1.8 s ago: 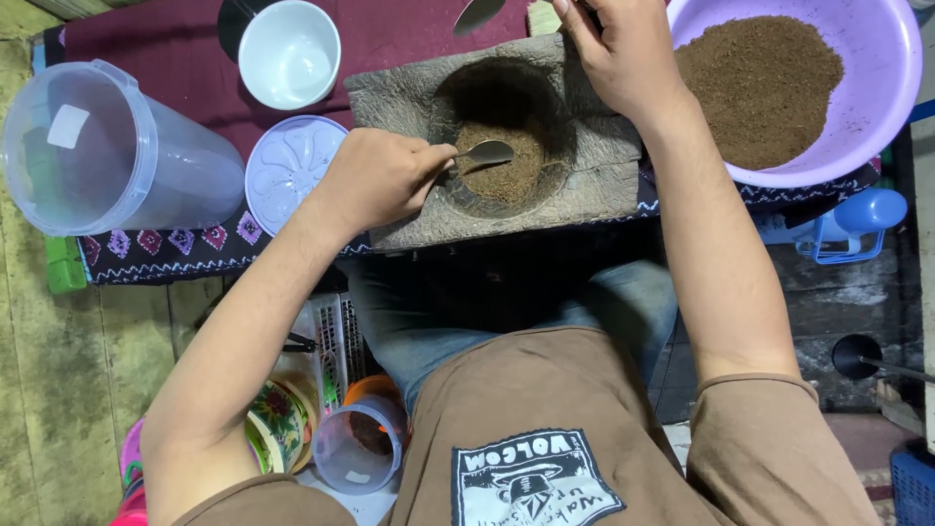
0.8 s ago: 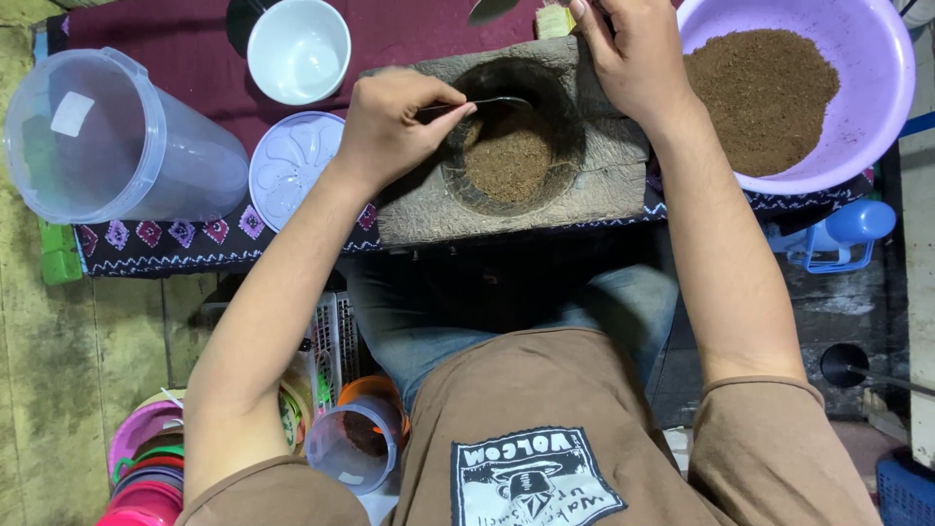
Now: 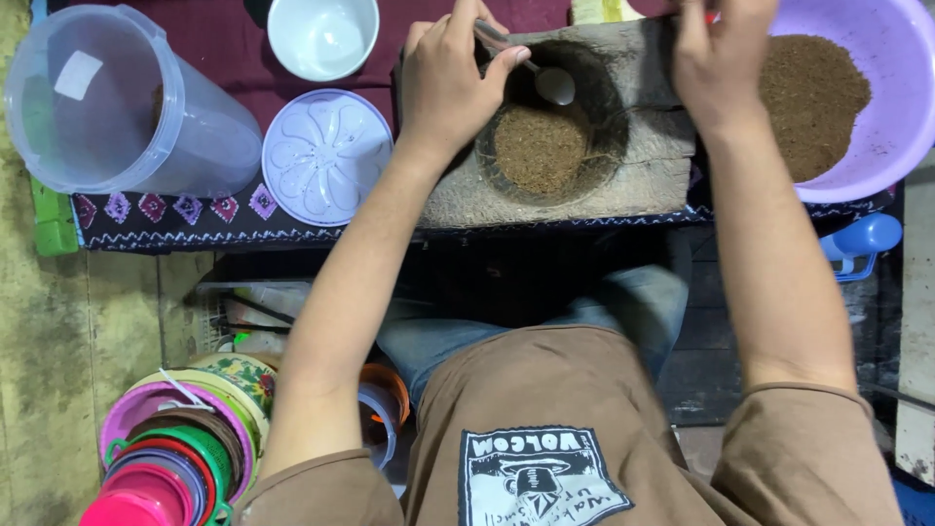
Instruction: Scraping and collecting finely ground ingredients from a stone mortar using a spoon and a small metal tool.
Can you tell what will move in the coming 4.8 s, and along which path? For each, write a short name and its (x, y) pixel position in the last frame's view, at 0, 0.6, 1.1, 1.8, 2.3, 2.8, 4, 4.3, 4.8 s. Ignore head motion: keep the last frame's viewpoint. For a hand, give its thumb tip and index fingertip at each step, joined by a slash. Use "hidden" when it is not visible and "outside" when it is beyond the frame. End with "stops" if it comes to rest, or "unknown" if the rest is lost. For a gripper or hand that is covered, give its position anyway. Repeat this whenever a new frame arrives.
large bent metal spoon: (539, 71) (530, 122) (538, 147) (570, 161) (571, 166) (564, 173) (812, 87) (871, 90) (656, 130)
left hand: (519, 48)/(494, 31) (519, 48)/(495, 32) (522, 52)/(495, 37) (523, 55)/(497, 42) (524, 56)/(498, 44) (527, 56)/(500, 45) (519, 70)/(500, 56) (515, 66)/(496, 52) (515, 62)/(495, 51)

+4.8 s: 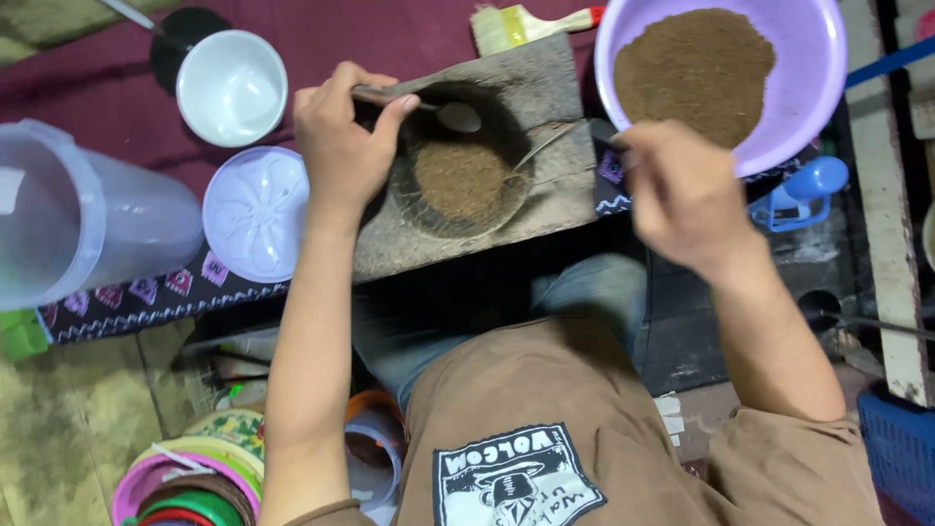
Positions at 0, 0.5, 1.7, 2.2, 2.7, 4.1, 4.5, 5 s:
large bent metal spoon: (558, 136) (450, 133) (455, 140) (447, 133) (456, 162) (447, 152) (479, 167) (478, 147)
right hand: (645, 162)/(627, 134) (497, 145)/(501, 146) (513, 146)/(491, 121) (491, 134)/(488, 116) (517, 165)/(483, 137) (520, 146)/(475, 125) (548, 154)/(506, 137) (540, 147)/(511, 124)

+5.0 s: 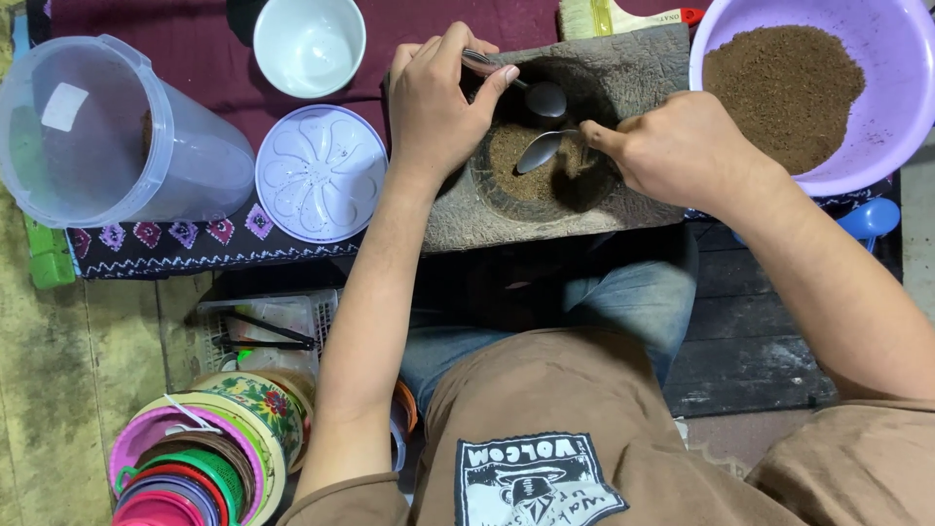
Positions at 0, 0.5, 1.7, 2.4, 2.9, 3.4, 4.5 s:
small metal spoon: (516, 82) (514, 80) (508, 76) (483, 100) stops
large bent metal spoon: (557, 137) (529, 133) (576, 117) (566, 107) (563, 108) (563, 157) (569, 108)
left hand: (509, 67)/(488, 58) (508, 66)/(487, 59) (504, 59)/(489, 62) (482, 58)/(500, 61) stops
right hand: (620, 146)/(593, 119) (585, 142)/(564, 110) (632, 129)/(619, 104) (614, 148)/(596, 97) (610, 123)/(605, 103) (624, 165)/(595, 130) (622, 138)/(600, 93)

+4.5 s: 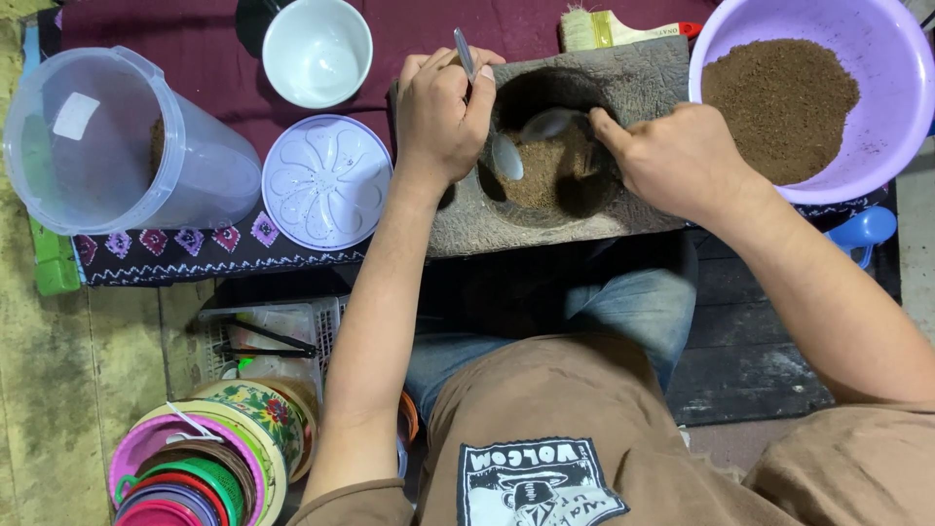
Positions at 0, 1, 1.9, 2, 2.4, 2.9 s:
large bent metal spoon: (570, 115) (564, 127) (561, 147) (565, 151) (573, 160) (570, 158)
right hand: (622, 145)/(601, 102) (614, 146)/(604, 117) (626, 158)/(595, 129) (630, 160)/(599, 133) (628, 165)/(601, 136) (621, 157)/(598, 134)

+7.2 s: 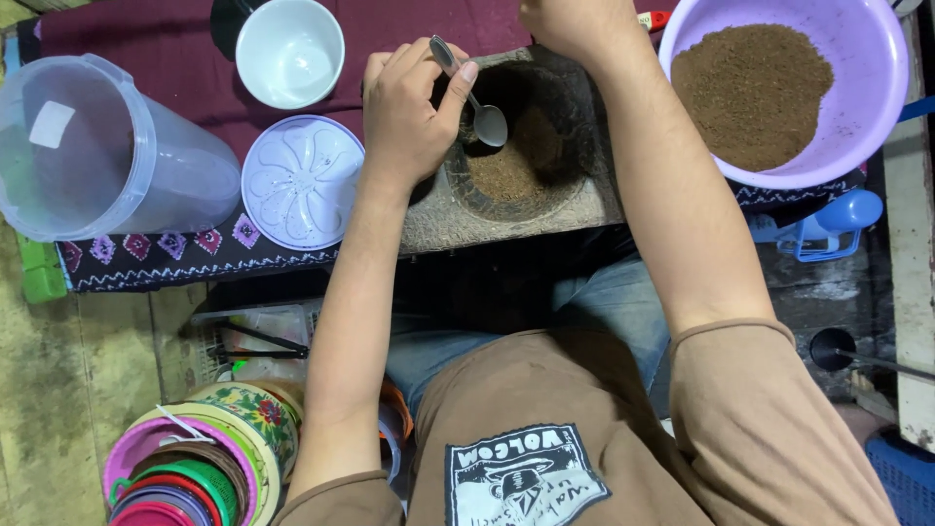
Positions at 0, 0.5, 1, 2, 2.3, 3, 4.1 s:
small metal spoon: (472, 98) (464, 111) (467, 107) (474, 132) (474, 126) (513, 187) (501, 154)
large bent metal spoon: hidden hidden outside (538, 1) outside outside outside
left hand: (470, 65)/(470, 75) (464, 79)/(459, 95) (468, 84)/(468, 86) (488, 101)/(464, 119) (488, 95)/(465, 110) (508, 204)/(524, 181) (503, 171)/(510, 143)

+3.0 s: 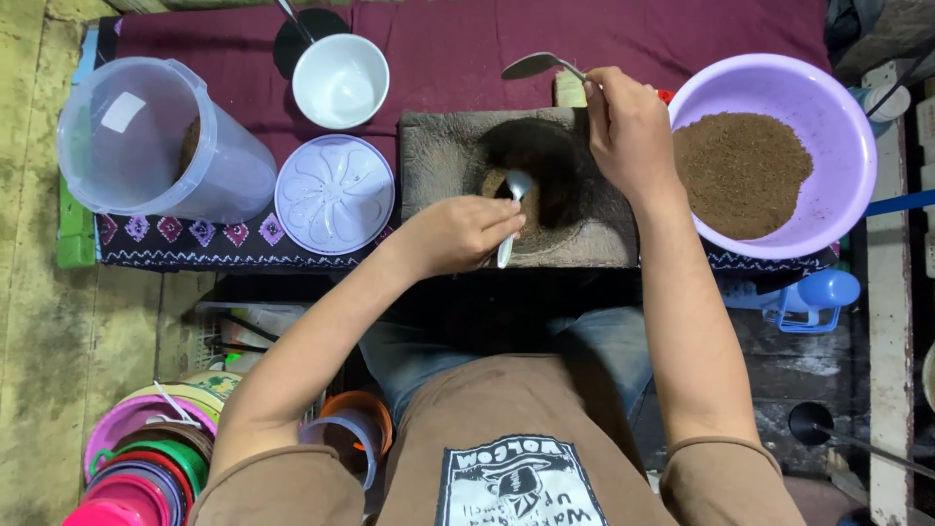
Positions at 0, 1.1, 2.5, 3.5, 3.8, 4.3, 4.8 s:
small metal spoon: (511, 219) (504, 189) (500, 215) stops
large bent metal spoon: (554, 60) (551, 68) (530, 81) (514, 89) stops
left hand: (505, 234)/(521, 216) (503, 203)/(513, 180) (494, 221)/(514, 202) (492, 217)/(514, 199) (494, 213)/(517, 192) (492, 215)/(519, 196) (477, 220)/(515, 202)

